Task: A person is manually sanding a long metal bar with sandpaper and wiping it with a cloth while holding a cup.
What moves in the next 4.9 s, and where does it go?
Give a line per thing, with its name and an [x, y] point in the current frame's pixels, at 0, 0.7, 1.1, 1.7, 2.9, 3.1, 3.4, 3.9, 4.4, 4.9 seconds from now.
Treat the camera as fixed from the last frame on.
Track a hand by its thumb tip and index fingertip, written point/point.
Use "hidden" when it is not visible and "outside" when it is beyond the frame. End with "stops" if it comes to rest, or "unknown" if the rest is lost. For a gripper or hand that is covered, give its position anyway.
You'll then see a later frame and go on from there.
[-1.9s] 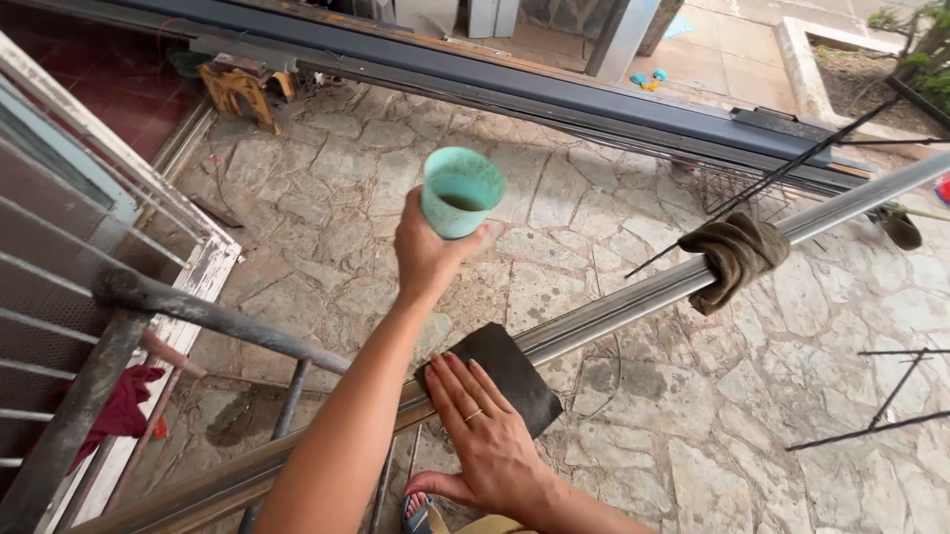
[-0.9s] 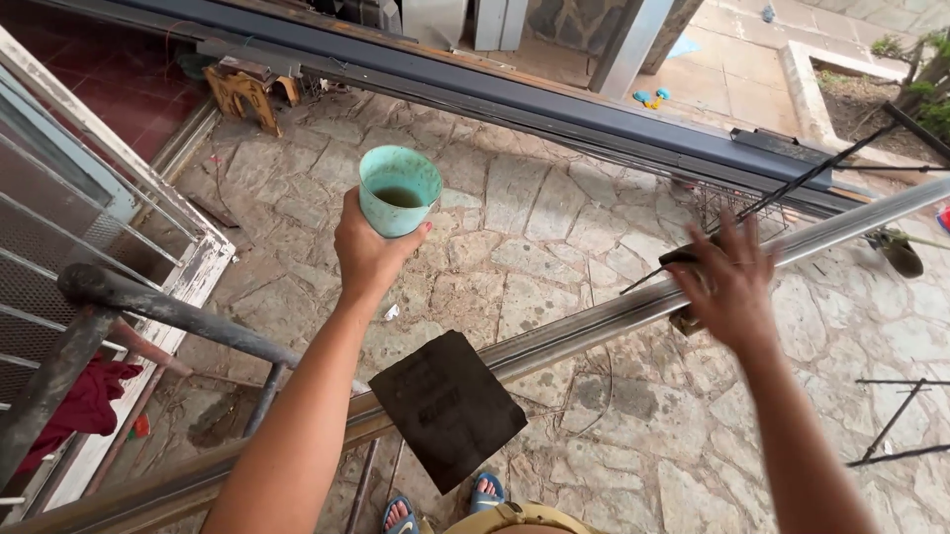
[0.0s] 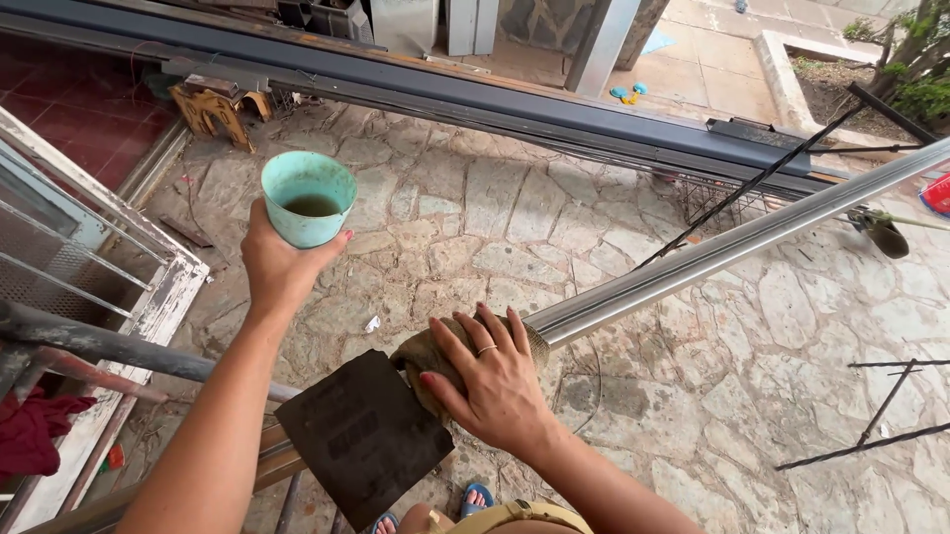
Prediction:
mint green plastic cup: [309, 199] [301, 197] [308, 188] [337, 200] [411, 246] [411, 245] [408, 242] [386, 221] [365, 216] [361, 218]
black sandpaper sheet: [364, 436] [364, 436] [364, 436] [339, 436] [449, 248] [435, 251] [441, 245] [481, 209] [520, 271] [516, 354]
olive brown cloth: [463, 360] [705, 250] stops
left hand: [347, 236]/[291, 199] [339, 236]/[280, 201] [343, 226]/[282, 186] [365, 240]/[313, 201] [398, 277]/[382, 221] [398, 279]/[380, 223] [394, 273]/[377, 222] [385, 260]/[358, 214] [386, 256]/[341, 218] [379, 261]/[335, 220]
right hand: [426, 378]/[431, 320] [740, 219]/[736, 237] [726, 203]/[746, 204] [356, 513]/[308, 485] [483, 235]/[450, 224] [449, 243]/[423, 216] [452, 242]/[433, 217] [529, 211]/[517, 179] [581, 295]/[549, 281] [496, 373]/[512, 320]

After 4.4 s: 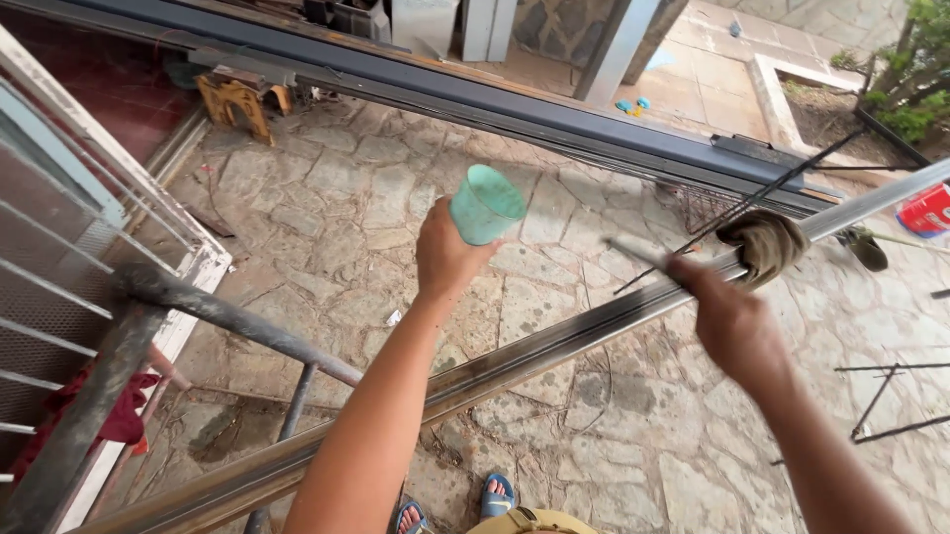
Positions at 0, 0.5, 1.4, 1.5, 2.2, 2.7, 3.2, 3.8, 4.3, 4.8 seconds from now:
mint green plastic cup: [485, 205] [481, 207] [474, 206] [474, 204] [449, 202] [428, 192] [424, 193] [428, 192] [441, 194] [454, 200]
black sandpaper sheet: [644, 257] [625, 332] [673, 321] [671, 312] [699, 310] [679, 318] [726, 291] [721, 289] [721, 290] [720, 307]
left hand: [503, 241]/[462, 205] [493, 246]/[456, 207] [486, 244]/[448, 202] [486, 243]/[448, 199] [472, 239]/[430, 199] [457, 226]/[402, 188] [455, 226]/[398, 189] [454, 228]/[407, 193] [465, 232]/[420, 191] [480, 238]/[431, 197]
right hand: [702, 279]/[674, 266] [611, 348]/[617, 303] [659, 321]/[658, 297] [644, 315]/[645, 285] [642, 315]/[673, 274] [608, 367]/[639, 292] [663, 311]/[695, 266] [667, 307]/[690, 264] [657, 316]/[695, 266] [650, 321]/[691, 277]

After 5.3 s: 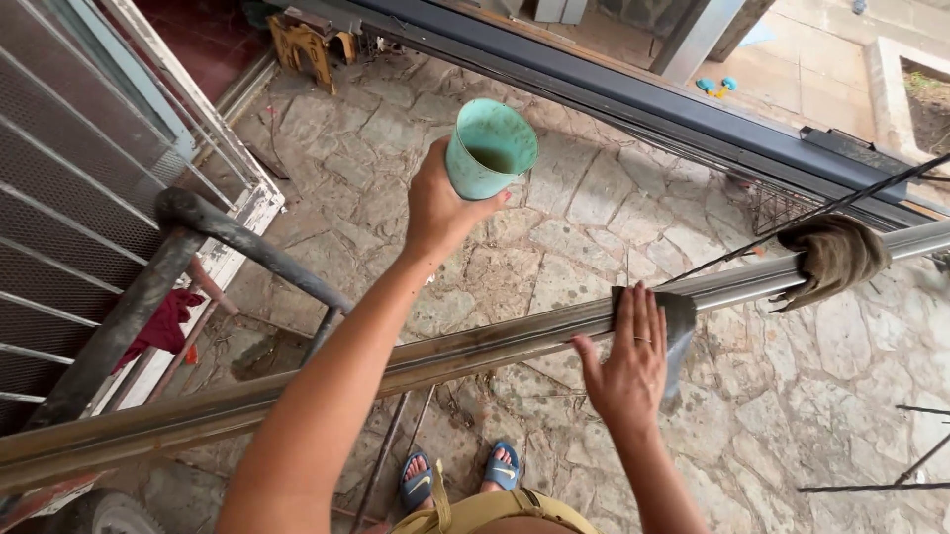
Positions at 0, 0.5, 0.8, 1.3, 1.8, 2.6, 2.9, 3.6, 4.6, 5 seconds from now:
mint green plastic cup: [488, 148] [366, 149] [370, 149] [390, 164] [394, 164] [400, 168] [402, 170] [403, 164] [412, 178] [414, 181]
black sandpaper sheet: [661, 331] [517, 369] [511, 356] [585, 337] [500, 358] [602, 334] [601, 338] [564, 335] [522, 358] [521, 348]
left hand: [509, 199]/[467, 140] [402, 196]/[351, 152] [396, 193]/[348, 146] [413, 210]/[370, 161] [418, 212]/[373, 163] [422, 215]/[379, 164] [423, 218]/[381, 166] [422, 211]/[383, 158] [430, 223]/[392, 169] [431, 228]/[393, 172]
right hand: [574, 334]/[632, 291] [413, 452]/[471, 347] [408, 424]/[471, 332] [511, 349]/[573, 306] [405, 431]/[461, 336] [522, 352]/[583, 303] [517, 346]/[581, 302] [478, 367]/[537, 304] [421, 404]/[483, 326] [437, 420]/[479, 330]

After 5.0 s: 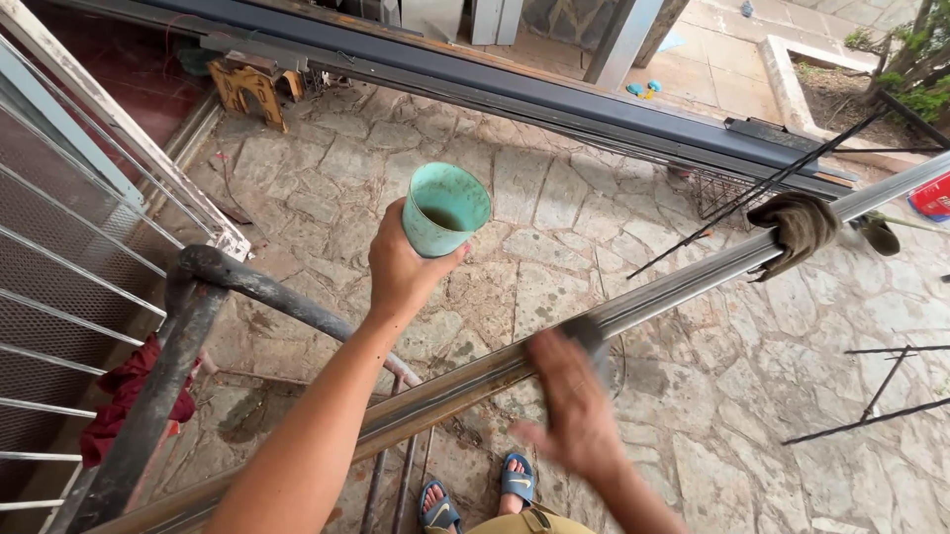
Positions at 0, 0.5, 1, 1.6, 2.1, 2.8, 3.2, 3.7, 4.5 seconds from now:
black sandpaper sheet: [577, 349] [631, 326] [596, 347] [560, 375] [645, 332] [632, 342] [606, 358] [657, 337] [587, 363]
right hand: [515, 429]/[530, 339] [553, 361]/[601, 300] [526, 424]/[555, 336] [479, 474]/[509, 362] [568, 359]/[619, 303] [543, 380]/[592, 308] [531, 444]/[557, 345] [586, 372]/[635, 312] [511, 434]/[535, 347]

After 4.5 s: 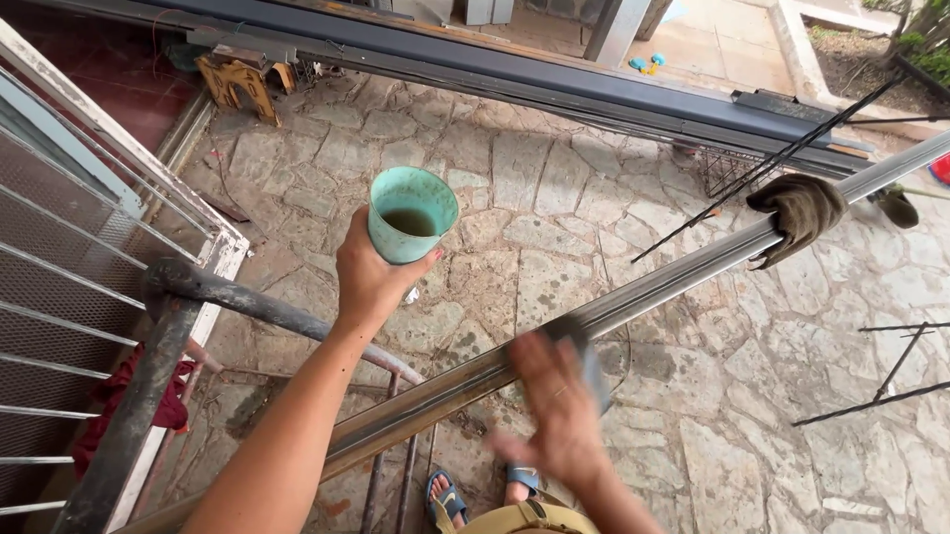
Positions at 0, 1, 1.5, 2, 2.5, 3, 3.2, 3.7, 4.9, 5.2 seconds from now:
black sandpaper sheet: [567, 360] [599, 341] [545, 374] [619, 326] [549, 370] [630, 333] [537, 381] [618, 343] [591, 340] [600, 343]
right hand: [489, 435]/[514, 345] [516, 393]/[563, 322] [459, 477]/[493, 360] [543, 351]/[593, 294] [471, 453]/[499, 352] [539, 373]/[584, 310] [452, 487]/[480, 371] [549, 381]/[593, 323] [517, 365]/[561, 307] [523, 361]/[573, 309]

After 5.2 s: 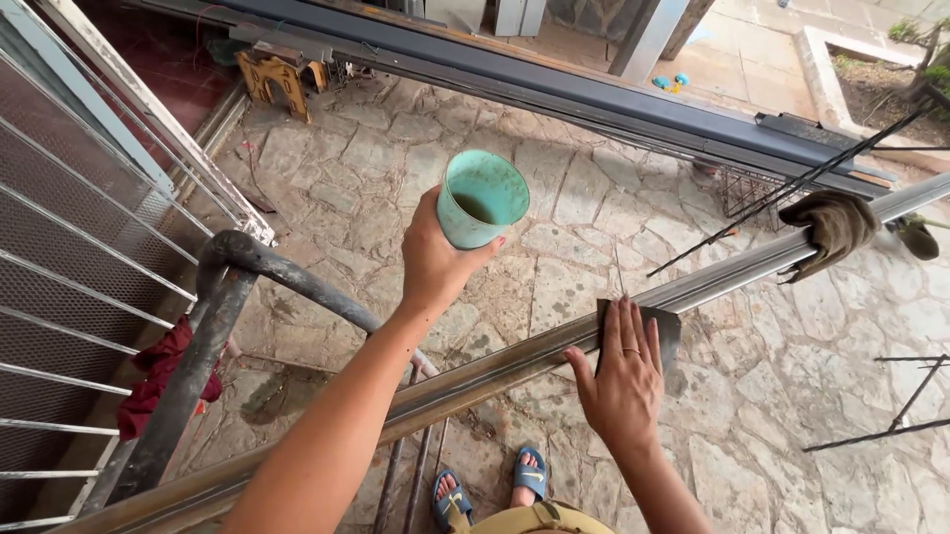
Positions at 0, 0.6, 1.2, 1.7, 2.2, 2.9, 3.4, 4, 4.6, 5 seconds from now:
mint green plastic cup: [481, 199] [482, 199] [478, 201] [480, 200] [476, 200] [461, 194] [449, 186] [405, 167] stops
black sandpaper sheet: [641, 335] [632, 344] [629, 333] [580, 378] [656, 327] [647, 325] [699, 305] [697, 293] [684, 323] [664, 323]
left hand: [501, 243]/[457, 189] [504, 242]/[460, 193] [501, 244]/[456, 191] [501, 241]/[460, 192] [502, 242]/[457, 192] [489, 233]/[443, 189] [480, 229]/[435, 179] [451, 206]/[405, 164] [446, 206]/[396, 162] [441, 204]/[389, 160]
right hand: [565, 349]/[615, 302] [555, 362]/[606, 311] [550, 368]/[601, 306] [484, 452]/[516, 351] [576, 361]/[622, 306] [565, 374]/[601, 307] [628, 320]/[674, 270] [625, 324]/[662, 273] [615, 397]/[621, 308] [571, 382]/[605, 300]

